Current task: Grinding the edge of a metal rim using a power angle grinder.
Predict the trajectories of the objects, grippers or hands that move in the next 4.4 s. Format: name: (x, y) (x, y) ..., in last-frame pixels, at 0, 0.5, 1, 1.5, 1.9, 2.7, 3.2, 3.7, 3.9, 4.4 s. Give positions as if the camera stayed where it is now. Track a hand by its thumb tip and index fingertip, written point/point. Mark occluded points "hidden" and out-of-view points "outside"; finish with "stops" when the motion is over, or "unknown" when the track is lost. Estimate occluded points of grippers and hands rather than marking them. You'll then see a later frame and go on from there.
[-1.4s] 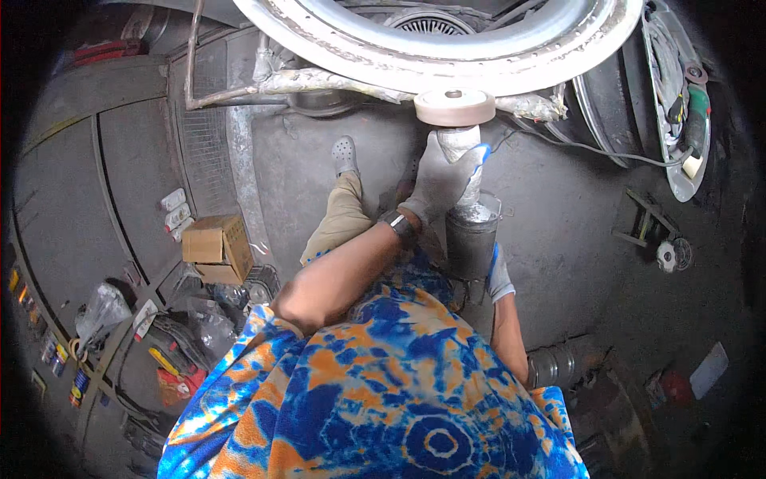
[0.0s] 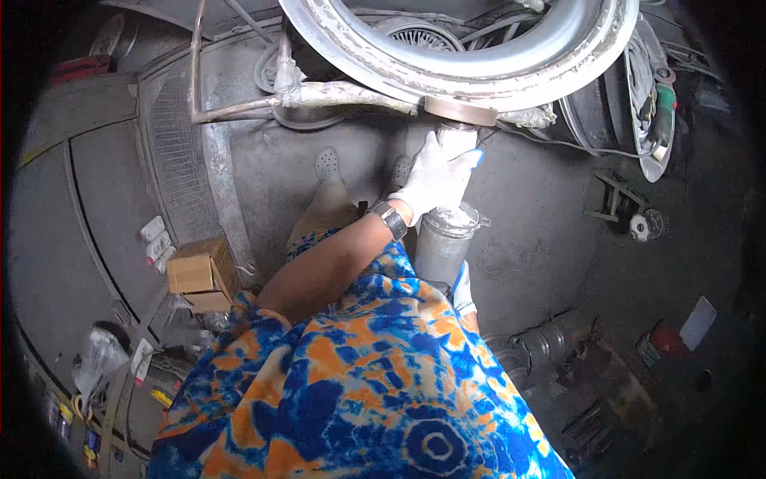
gray power grinder with round abrasive wheel: (450, 205) (426, 206) (423, 202) (467, 209) (427, 202) (472, 208) (474, 207) (469, 211) stops
left hand: (478, 156)/(449, 146) (450, 157)/(429, 145) (450, 149)/(433, 138) (494, 161)/(472, 147) (451, 154)/(429, 140) (485, 159)/(472, 145) (488, 156)/(472, 144) (480, 159)/(467, 147) stops
right hand: (461, 255)/(441, 250) (437, 253)/(418, 246) (435, 246)/(416, 242) (474, 249)/(455, 245) (446, 246)/(425, 244) (493, 248)/(474, 246) (496, 248)/(481, 245) (492, 255)/(472, 253) stops

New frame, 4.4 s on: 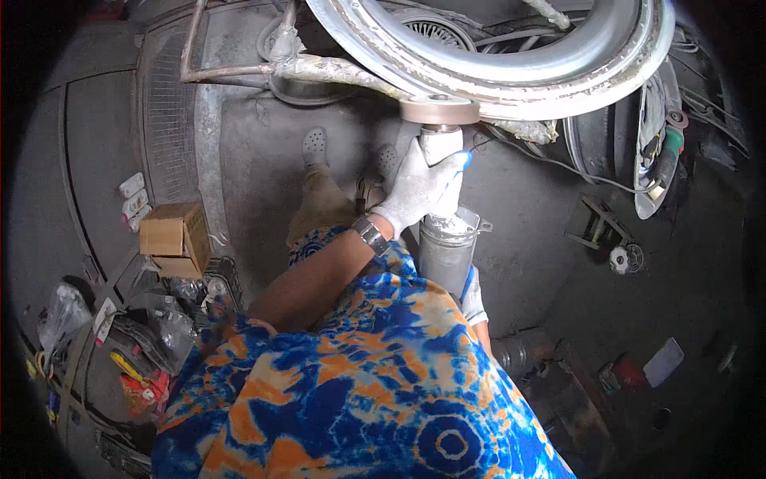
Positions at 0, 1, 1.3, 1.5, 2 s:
right hand: (467, 261)/(445, 258) (459, 262)/(437, 259) (463, 269)/(446, 263) (461, 266)/(443, 262) (480, 269)/(462, 263)

